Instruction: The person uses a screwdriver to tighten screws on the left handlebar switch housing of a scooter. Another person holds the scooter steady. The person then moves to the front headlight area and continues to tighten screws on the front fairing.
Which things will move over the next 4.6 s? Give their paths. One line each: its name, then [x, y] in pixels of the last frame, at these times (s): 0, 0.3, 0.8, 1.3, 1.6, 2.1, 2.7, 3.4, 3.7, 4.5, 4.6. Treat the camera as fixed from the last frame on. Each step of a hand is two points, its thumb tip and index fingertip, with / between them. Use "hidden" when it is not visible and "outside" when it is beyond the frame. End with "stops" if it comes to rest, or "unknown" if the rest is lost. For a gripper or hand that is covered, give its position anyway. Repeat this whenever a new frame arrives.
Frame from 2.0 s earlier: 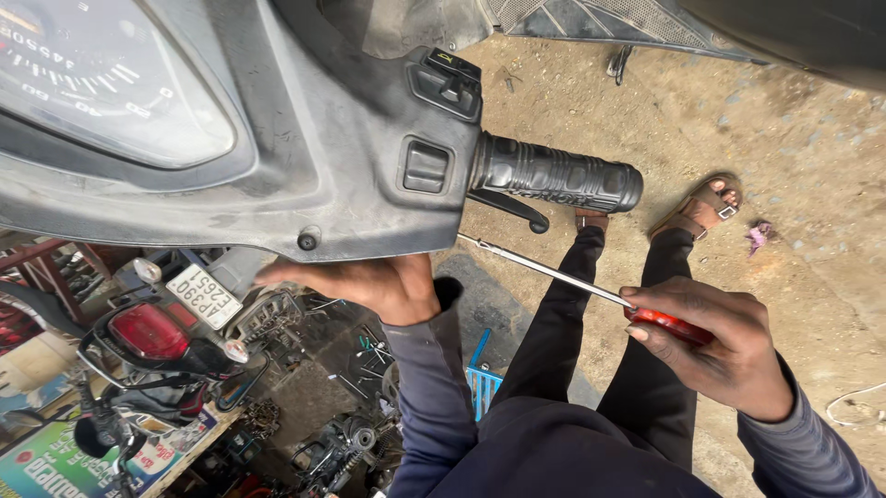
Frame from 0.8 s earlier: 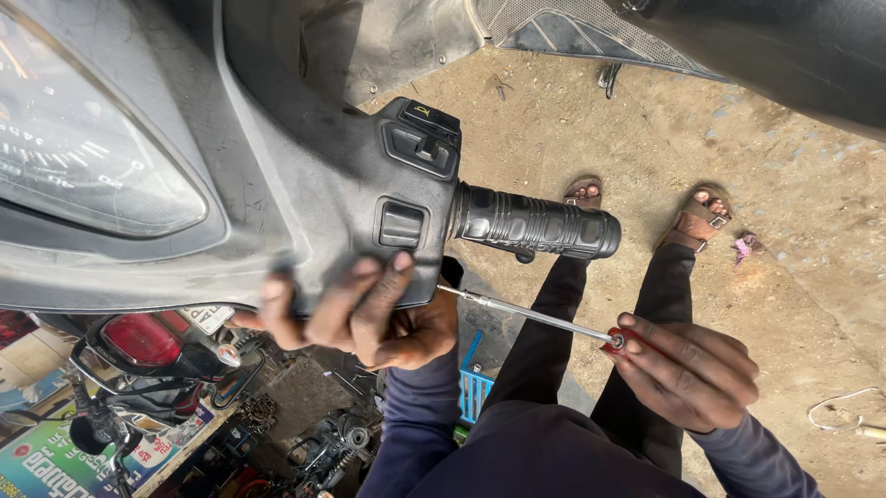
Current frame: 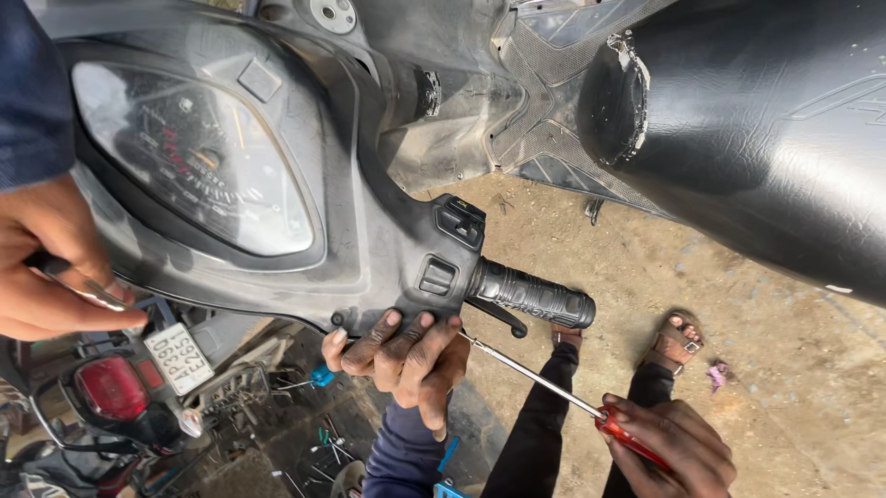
red-handled screwdriver: [570, 397] [587, 423] [582, 439] [573, 427] [545, 431] [532, 436] [526, 442] [530, 432] [535, 441] [512, 445] [520, 447]
left hand: [442, 392]/[446, 321] [462, 385]/[461, 336] [442, 424]/[455, 355] [416, 416]/[410, 358] [425, 374]/[391, 396] [419, 378]/[392, 373] [405, 391]/[422, 344] [407, 364]/[425, 345] [426, 356]/[424, 336] [404, 373]/[428, 354] [410, 362]/[429, 352]
right hand: [608, 430]/[625, 416] [626, 461]/[621, 441] [632, 477]/[609, 442] [603, 458]/[625, 425] [565, 456]/[576, 438] [568, 487]/[557, 457] [576, 469]/[562, 442] [546, 466]/[561, 444] [582, 463]/[552, 448] [555, 474]/[548, 452] [567, 471]/[543, 455]

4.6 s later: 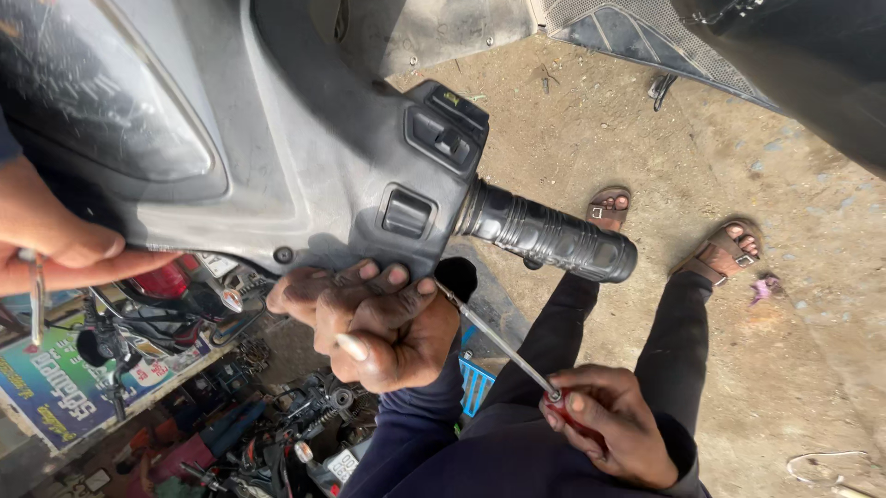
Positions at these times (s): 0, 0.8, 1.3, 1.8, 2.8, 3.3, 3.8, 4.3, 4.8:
red-handled screwdriver: [526, 368] [504, 370] [514, 358] [521, 364] [526, 358] [541, 334] [558, 334] [558, 334] [548, 338]
left hand: [380, 310]/[415, 286] [388, 317]/[413, 279] [354, 350]/[420, 274] [357, 360]/[417, 280] [348, 390]/[390, 322] [377, 272]/[421, 211] [326, 249]/[414, 172] [359, 261]/[449, 203] [367, 289]/[456, 272]
right hand: [573, 398]/[550, 378] [542, 400]/[526, 378] [520, 398]/[550, 373] [563, 391]/[525, 376] [578, 391]/[548, 373] [564, 396]/[585, 370] [580, 380]/[610, 372] [585, 376]/[618, 393] [566, 359]/[601, 374]

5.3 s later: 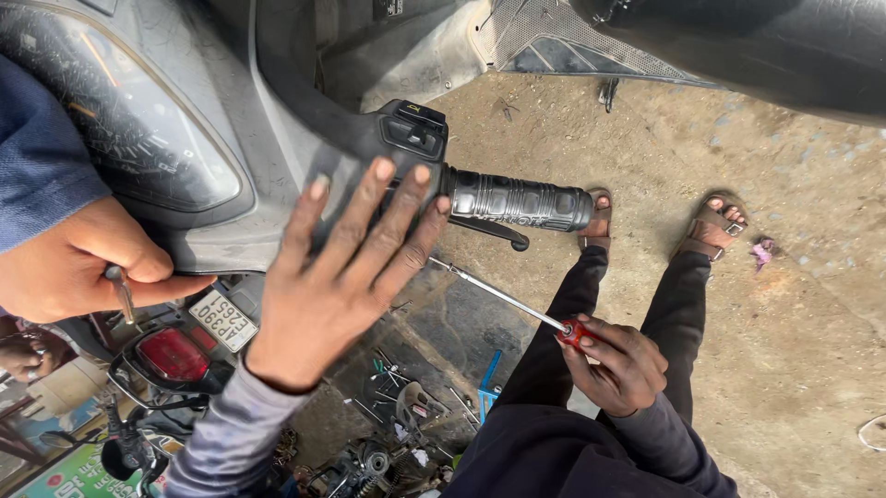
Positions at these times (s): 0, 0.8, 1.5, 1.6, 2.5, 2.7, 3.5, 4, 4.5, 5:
red-handled screwdriver: [534, 314] [527, 295] [668, 317] [658, 309] [509, 348] [492, 339] [522, 324] [508, 318] [495, 310] [526, 316]
left hand: [401, 260]/[426, 224] [407, 257]/[386, 228] [291, 234]/[319, 159] [299, 228]/[324, 156] [431, 269]/[411, 255] [372, 275]/[377, 247] [394, 213]/[419, 145] [387, 222]/[420, 159] [390, 224]/[423, 159] [374, 224]/[399, 118]
right hand: [556, 333]/[586, 338] [552, 309]/[579, 315] [545, 319]/[598, 305] [499, 297]/[565, 277] [435, 210]/[454, 242] [418, 235]/[433, 241] [466, 308]/[501, 299] [519, 351]/[532, 324] [514, 343]/[523, 319] [564, 346]/[595, 338]

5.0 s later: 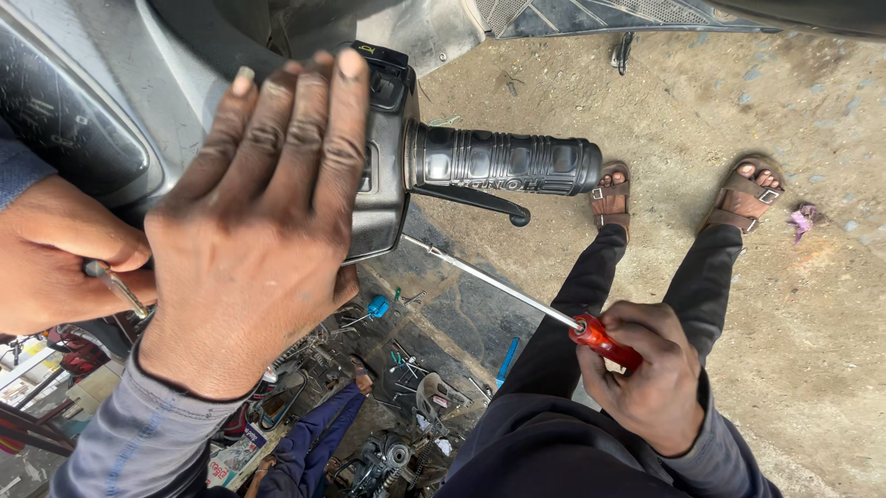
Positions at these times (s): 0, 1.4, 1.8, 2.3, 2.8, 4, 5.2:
red-handled screwdriver: [533, 303] [529, 321] [521, 331] [526, 321] [530, 337] [540, 325] [509, 329]
left hand: [338, 202]/[350, 64] [332, 215]/[326, 86] [346, 182]/[326, 93] [332, 201]/[329, 81] [342, 185]/[330, 89] [340, 190]/[332, 93] [336, 212]/[321, 82]
right hand: [578, 335]/[612, 324] [575, 365]/[594, 328] [573, 374]/[574, 346] [570, 378]/[588, 333] [583, 368]/[576, 339] [615, 355]/[583, 335] [547, 377]/[533, 344]

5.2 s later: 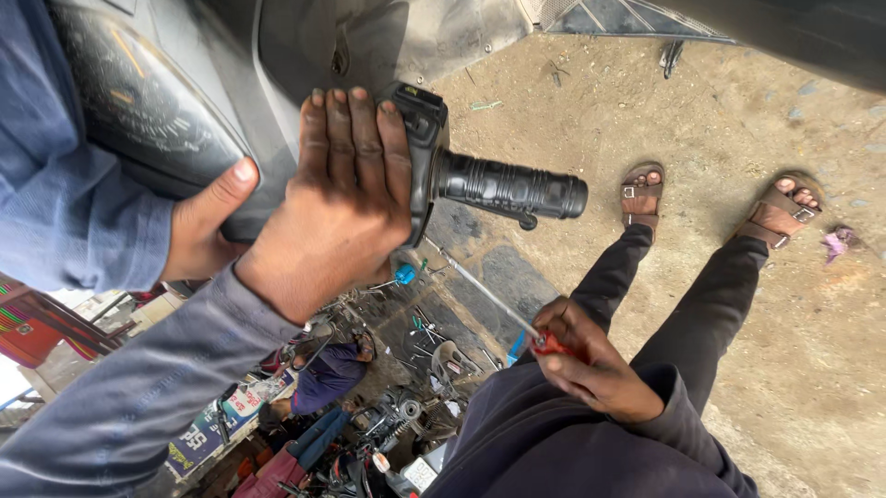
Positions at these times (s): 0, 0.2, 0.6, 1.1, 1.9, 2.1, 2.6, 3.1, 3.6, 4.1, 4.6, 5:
red-handled screwdriver: [514, 315] [514, 310] [516, 316] [514, 304] [518, 302] [510, 307] [517, 304] [509, 298] [506, 301] [509, 301] [508, 302] [518, 293]
left hand: [379, 205]/[378, 105] [372, 230]/[378, 105] [377, 210]/[382, 101] [363, 221]/[382, 99] [364, 221]/[380, 100] [372, 220]/[381, 102] [368, 219]/[383, 99] [379, 195]/[386, 99] [367, 223]/[382, 95] [365, 217]/[379, 98] [368, 215]/[381, 89] [370, 202]/[380, 94]
right hand: [539, 360]/[532, 331] [534, 349]/[558, 321] [546, 338]/[515, 318] [529, 333]/[548, 321] [533, 336]/[555, 317] [527, 340]/[534, 329] [554, 331]/[532, 311] [527, 331]/[538, 313] [527, 356]/[532, 322] [543, 329]/[543, 306] [527, 351]/[542, 316] [539, 323]/[542, 310]

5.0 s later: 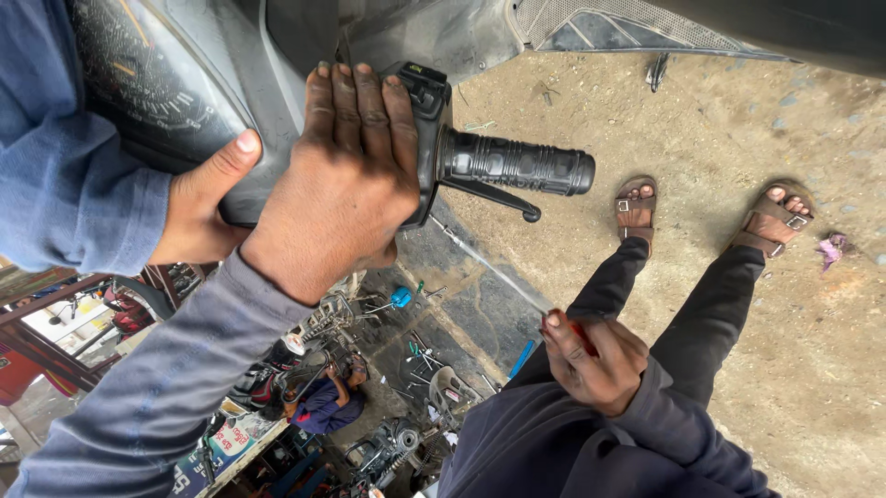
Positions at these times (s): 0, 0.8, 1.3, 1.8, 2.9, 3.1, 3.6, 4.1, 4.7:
left hand: [372, 197]/[383, 82] [374, 195]/[385, 88] [386, 176]/[387, 89] [374, 215]/[391, 87] [375, 208]/[391, 85] [384, 190]/[395, 83] [373, 208]/[391, 83] [375, 209]/[392, 87] [368, 212]/[383, 75]
right hand: [544, 325]/[547, 307] [544, 327]/[554, 310] [540, 315]/[521, 290] [534, 321]/[561, 297] [526, 312]/[529, 291] [534, 313]/[501, 285] [532, 321]/[552, 301] [551, 300]/[506, 285] [541, 344]/[526, 287]

